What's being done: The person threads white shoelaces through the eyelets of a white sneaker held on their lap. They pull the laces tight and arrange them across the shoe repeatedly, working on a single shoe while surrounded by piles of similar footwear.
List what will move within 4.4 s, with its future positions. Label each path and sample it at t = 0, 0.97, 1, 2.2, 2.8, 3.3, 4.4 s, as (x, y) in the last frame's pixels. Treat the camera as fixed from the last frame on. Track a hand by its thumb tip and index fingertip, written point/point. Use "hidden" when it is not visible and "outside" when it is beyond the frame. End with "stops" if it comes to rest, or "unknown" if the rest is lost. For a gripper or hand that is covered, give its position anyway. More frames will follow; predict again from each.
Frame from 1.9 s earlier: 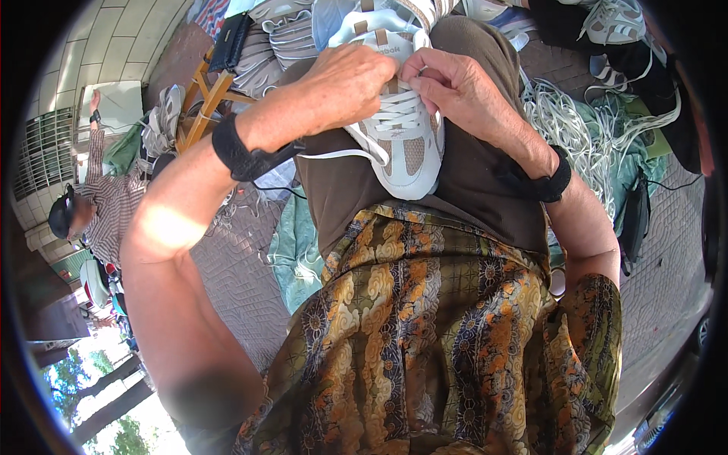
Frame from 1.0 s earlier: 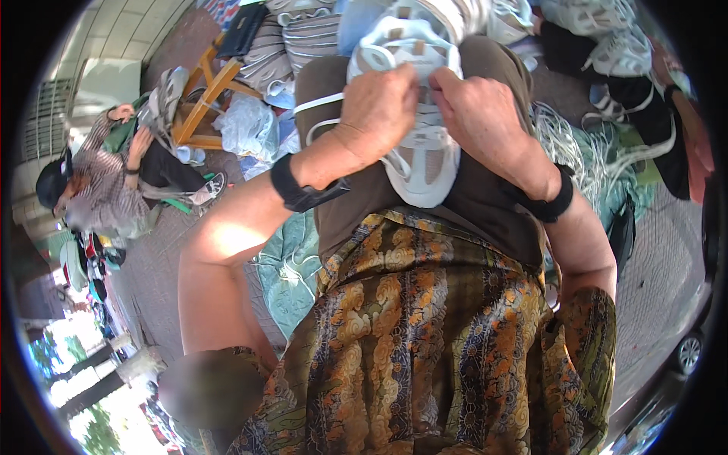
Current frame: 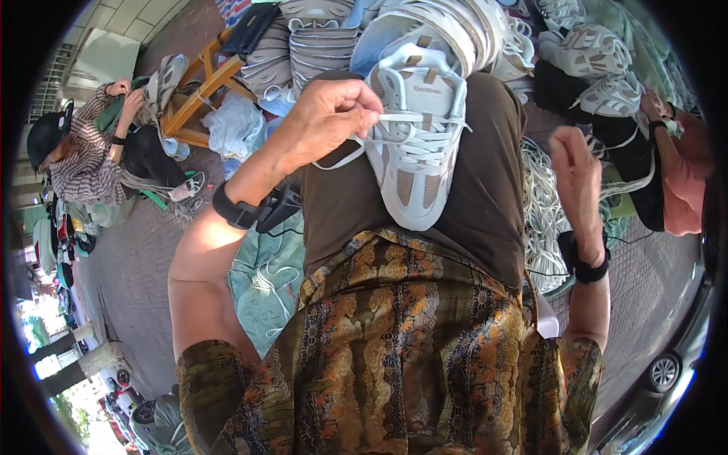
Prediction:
white shoelace: (416, 132) (438, 131) (439, 131) (418, 130) (414, 128) (411, 126) (423, 131)
left hand: (377, 118)/(379, 118) (421, 126)/(426, 116) (426, 127)/(432, 113) (289, 136)/(302, 124) (210, 178)/(209, 182) (194, 216)/(194, 215) (284, 143)/(287, 136)
right hand: (556, 143)/(555, 136) (642, 207)/(643, 205) (647, 214)/(647, 213) (519, 148)/(516, 143) (596, 227)/(596, 225) (588, 222)/(586, 218) (478, 131)/(470, 125)

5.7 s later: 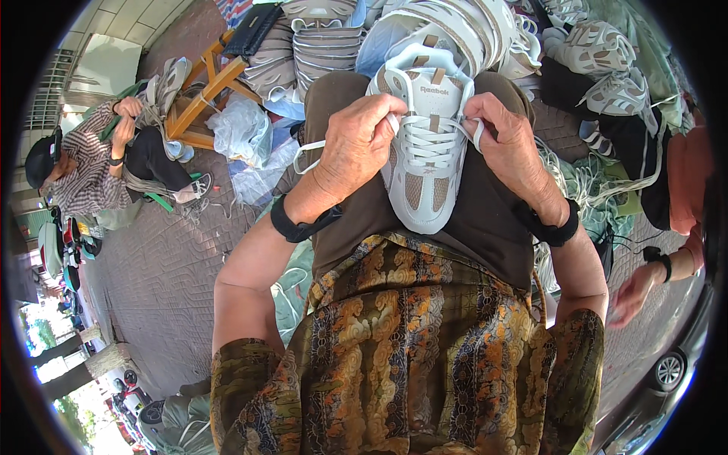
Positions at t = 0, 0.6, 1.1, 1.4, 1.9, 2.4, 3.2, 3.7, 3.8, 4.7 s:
white and tan sneaker: (427, 142) (436, 142) (438, 139) (435, 139) (433, 140) (435, 135) (422, 126) (434, 152) stops
white shoelace: (430, 134) (444, 132) (449, 129) (445, 133) (443, 131) (450, 123) (422, 128) (430, 182) (451, 158) (433, 129)
left hand: (389, 119)/(403, 107) (418, 113)/(419, 106) (433, 97)/(434, 91) (425, 111)/(433, 100) (431, 110)/(434, 98) (434, 119)/(435, 113) (443, 193)/(449, 188) (558, 356)/(557, 334) (537, 100)/(540, 83) (375, 110)/(370, 102)
right hand: (472, 122)/(474, 112) (492, 123)/(472, 98) (491, 112)/(479, 105) (485, 113)/(473, 108) (493, 116)/(472, 107) (474, 99)/(475, 90) (448, 73)/(451, 73) (251, 119)/(228, 100) (422, 78)/(414, 70) (504, 124)/(496, 134)

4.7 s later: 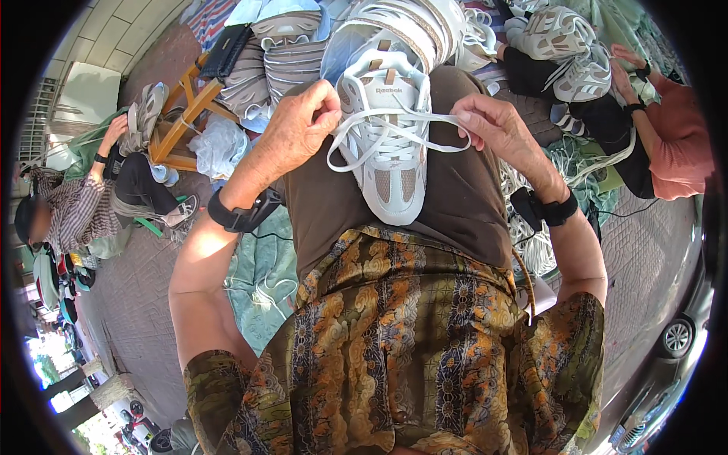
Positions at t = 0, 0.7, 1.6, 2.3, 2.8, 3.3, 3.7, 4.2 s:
left hand: (338, 117)/(333, 109) (354, 120)/(350, 125) (231, 140)/(230, 134) (360, 139)/(362, 132) (376, 132)/(368, 127) (373, 133)/(360, 130) (351, 106)/(349, 108) (367, 128)/(376, 106)
right hand: (461, 114)/(456, 124) (453, 131)/(449, 135) (522, 97)/(503, 101) (432, 136)/(430, 122) (435, 119)/(437, 120) (451, 104)/(453, 113) (498, 96)/(499, 104) (582, 128)/(584, 137)

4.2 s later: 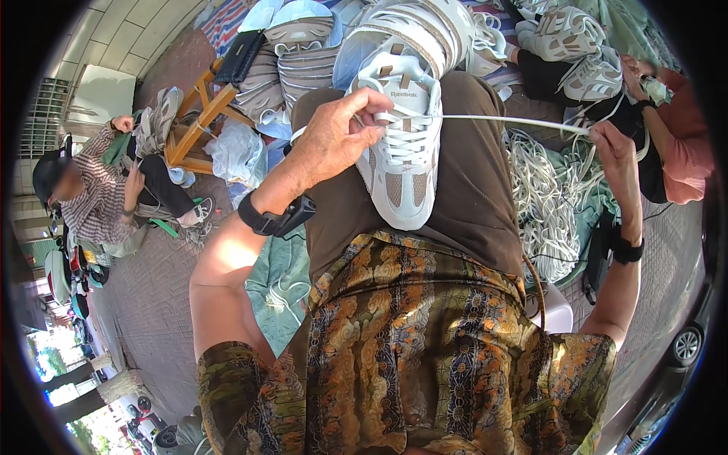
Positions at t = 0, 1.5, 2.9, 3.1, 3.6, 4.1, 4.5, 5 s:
left hand: (378, 133)/(387, 111) (277, 124)/(286, 109) (209, 192)/(208, 193) (211, 192)/(209, 194) (283, 127)/(286, 120) (357, 104)/(358, 98) (367, 113)/(367, 106) (364, 112)/(366, 105)
right hand: (594, 131)/(596, 140) (520, 136)/(515, 127) (584, 171)/(582, 167) (560, 144)/(555, 134) (468, 113)/(460, 103) (445, 119)/(443, 115) (446, 127)/(440, 116) (450, 126)/(444, 115)

